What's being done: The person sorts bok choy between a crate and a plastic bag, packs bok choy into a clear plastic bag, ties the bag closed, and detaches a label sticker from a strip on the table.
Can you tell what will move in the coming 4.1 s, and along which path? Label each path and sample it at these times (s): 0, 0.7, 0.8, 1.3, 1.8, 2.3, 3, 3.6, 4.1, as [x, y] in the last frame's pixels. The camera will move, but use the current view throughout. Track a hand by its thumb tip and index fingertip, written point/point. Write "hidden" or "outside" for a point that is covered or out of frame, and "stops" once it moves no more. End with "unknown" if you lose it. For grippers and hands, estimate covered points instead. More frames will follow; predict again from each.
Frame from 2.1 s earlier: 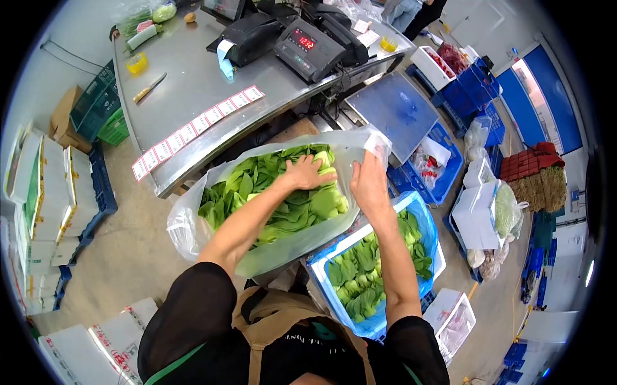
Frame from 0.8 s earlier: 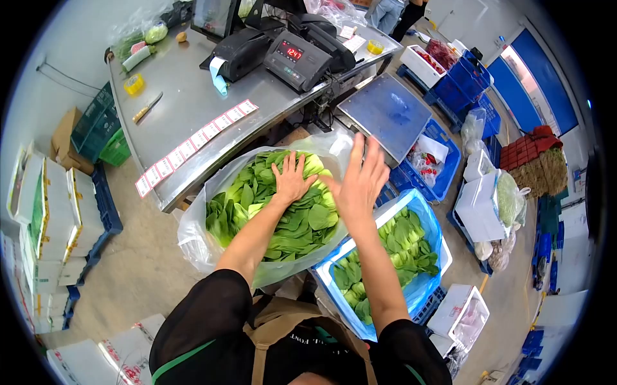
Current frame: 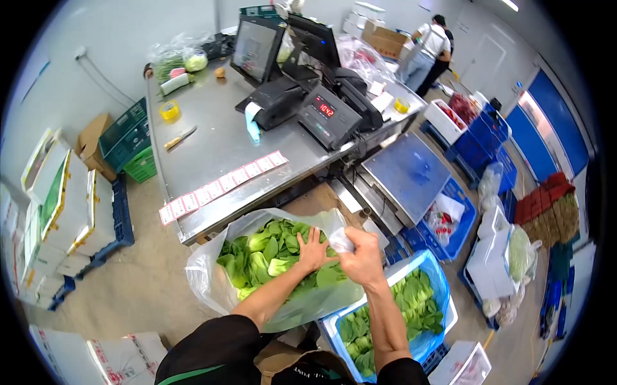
clear plastic bag: [273, 267] [279, 267] [288, 258] stops
bunch of bok choy: hidden hidden hidden hidden hidden hidden [398, 331] [402, 332] [417, 338]
left hand: [333, 259]/[325, 239] [339, 241]/[326, 224] [339, 238]/[326, 223] [323, 260]/[317, 246] [370, 319]/[369, 315] [399, 327]/[399, 324] [410, 299]/[427, 285] [413, 292]/[423, 285] [425, 293]/[428, 291]
right hand: [336, 248]/[336, 246] [358, 263]/[366, 236] [370, 265]/[383, 234] [429, 306]/[442, 295] [414, 329]/[431, 320] [427, 323]/[431, 317] [398, 342]/[409, 324] [400, 344]/[407, 332] [416, 344]/[417, 341]

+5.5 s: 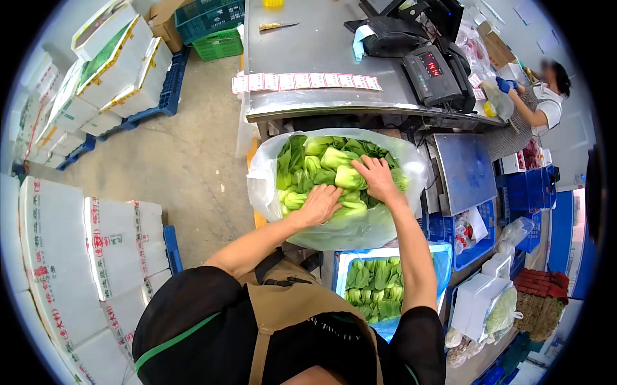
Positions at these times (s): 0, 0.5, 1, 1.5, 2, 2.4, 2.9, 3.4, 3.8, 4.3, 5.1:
large bok choy head: hidden hidden [408, 302] [402, 302] [416, 308] [419, 314] [411, 314] [414, 330] [393, 338] [398, 340] [414, 332]
bok choy leaf: hidden hidden hidden hidden hidden hidden [395, 303] [445, 241] hidden hidden hidden
left hand: [338, 207]/[341, 191] [360, 178]/[361, 160] [354, 174]/[356, 156] [399, 238]/[407, 226] [416, 289]/[416, 287] [426, 302]/[423, 297] [407, 304]/[411, 302] [442, 245]/[451, 242] [383, 295]/[391, 297] [379, 295]/[384, 298] [375, 293]/[382, 297]
right hand: [372, 181]/[356, 162] [350, 198]/[360, 175] [396, 294]/[402, 292] [394, 291]/[406, 288] [415, 305]/[422, 307] [421, 311]/[421, 307] [411, 309]/[410, 299] [423, 331]/[419, 321] [402, 341]/[400, 327] [409, 344]/[401, 323] [429, 329]/[417, 315]

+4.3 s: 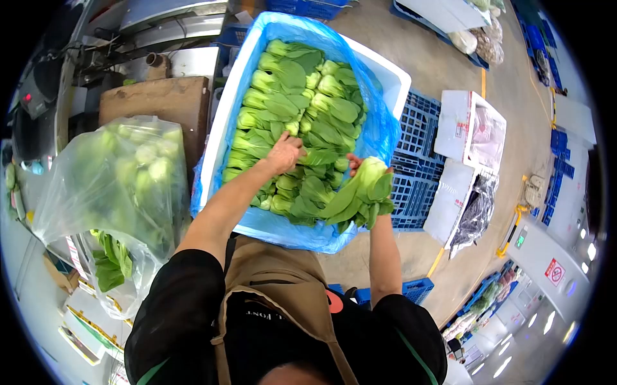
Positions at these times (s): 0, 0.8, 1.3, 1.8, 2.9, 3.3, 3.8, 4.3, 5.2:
clear plastic bag: [118, 204] [118, 204] [118, 204] [118, 204] [118, 204] [118, 204] [135, 203] [106, 234] [109, 230]
large bok choy head: [366, 191] [368, 164] [334, 175] [332, 202] [247, 284] [247, 291] [100, 371] [90, 300] hidden
bok choy head: [313, 157] [307, 164] [281, 185] [283, 196] [227, 252] [255, 241] [86, 283] [87, 251] [103, 215]
bok choy leaf: hidden hidden hidden [249, 179] [160, 122] [173, 69] hidden hidden hidden
left hand: [292, 160]/[303, 153] [287, 166]/[296, 159] [270, 166]/[284, 162] [251, 182]/[257, 168] [179, 150]/[188, 125] [201, 75]/[193, 71] [112, 303]/[113, 305] [101, 347]/[98, 341] [103, 354]/[98, 333]
right hand: [396, 167]/[350, 157] [385, 130]/[351, 125] [343, 149]/[306, 148] [354, 171]/[301, 166] [309, 249]/[245, 240] [257, 243]/[202, 219] [102, 362]/[69, 335] [116, 296]/[111, 299] [120, 272]/[108, 272]

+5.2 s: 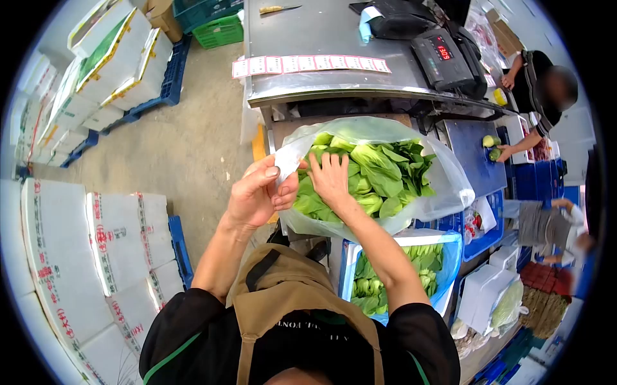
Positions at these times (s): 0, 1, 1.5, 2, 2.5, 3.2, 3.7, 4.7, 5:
clear plastic bag: [371, 178] [353, 179] [357, 171] stops
bok choy head: hidden hidden [426, 287] [436, 293] [439, 281] [430, 258] [446, 248] [410, 307] [406, 305]
bok choy stalk with leaf: hidden hidden hidden hidden hidden [453, 275] [457, 238] hidden hidden
left hand: [275, 169]/[305, 163] [320, 179]/[319, 169] [355, 185]/[336, 165] [437, 287]/[439, 278] [443, 283]/[442, 269] [438, 257]/[434, 251] [441, 267]/[448, 237] [426, 295]/[441, 291] [429, 294]/[435, 296]
right hand: [313, 174]/[311, 156] [423, 259]/[428, 253] [429, 289]/[437, 283] [437, 293]/[446, 291] [447, 286]/[446, 276] [455, 260]/[452, 253] [455, 247]/[455, 244] [418, 313]/[416, 305] [415, 309]/[413, 303]

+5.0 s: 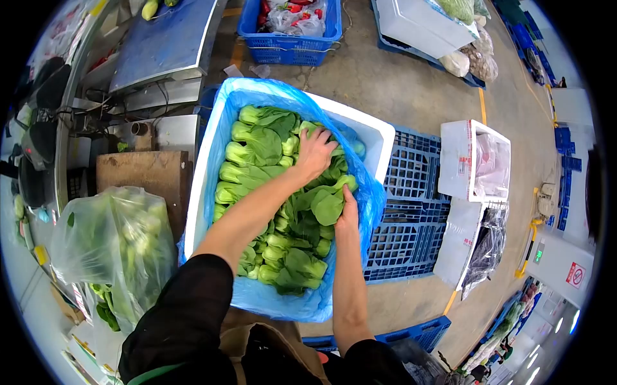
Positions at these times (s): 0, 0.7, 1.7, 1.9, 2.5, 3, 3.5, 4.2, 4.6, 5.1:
clear plastic bag: [114, 250] [114, 250] [114, 250] [114, 250] [114, 250] [118, 267] [116, 268] [113, 286] [109, 294] [109, 294]
bok choy head: [331, 199] [329, 231] [249, 245] [266, 264] [173, 311] [75, 347] [96, 304] hidden hidden hidden
small bunch of bok choy: hidden [296, 193] [218, 261] [252, 282] [159, 303] [82, 352] [97, 307] hidden hidden hidden
left hand: [324, 155]/[333, 143] [302, 193]/[286, 190] [184, 265]/[193, 233] [155, 250]/[174, 224] [89, 316]/[72, 309] [74, 343]/[77, 341] [73, 339]/[79, 343] [80, 369]/[76, 364] unknown
right hand: [346, 185]/[338, 180] [338, 235]/[325, 214] [239, 259]/[243, 222] [262, 273]/[258, 241] [163, 323]/[150, 271] [83, 347]/[60, 342] [108, 308]/[99, 322] [162, 289]/[152, 283] [244, 254]/[240, 248] [121, 307]/[111, 304]

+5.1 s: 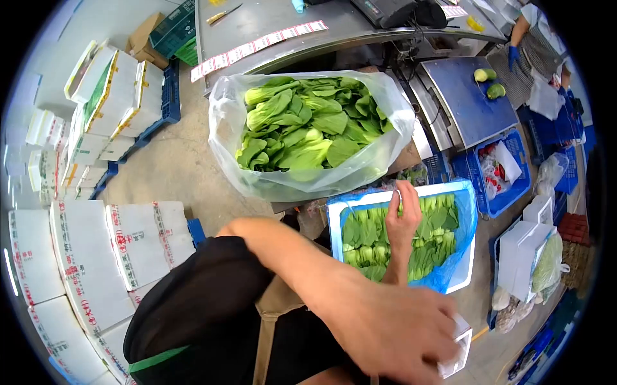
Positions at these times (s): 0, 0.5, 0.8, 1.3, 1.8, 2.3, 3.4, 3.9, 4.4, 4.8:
clear plastic bag: [308, 133] [308, 133] [308, 133] [308, 133] [308, 133] [313, 134] [287, 107] [286, 120] [304, 129] [311, 136]
small bok choy head: [272, 111] [272, 111] [272, 111] [261, 110] [414, 236] hidden hidden hidden hidden hidden
left hand: [409, 368]/[434, 370] [261, 218]/[265, 216] [270, 213]/[276, 210] [212, 182]/[221, 179] [193, 114]/[201, 113] [237, 104]/[250, 101] [267, 69]/[297, 60] [282, 132]/[287, 127] [267, 88]/[263, 93] [268, 104]/[260, 108]
right hand: [398, 194]/[399, 183] [338, 134]/[330, 122] [301, 119]/[298, 110] [272, 115]/[260, 104] [403, 245]/[417, 248] [387, 121]/[419, 120] [283, 67]/[292, 38] [287, 72]/[265, 89] [310, 129]/[318, 142] [351, 142]/[355, 152]

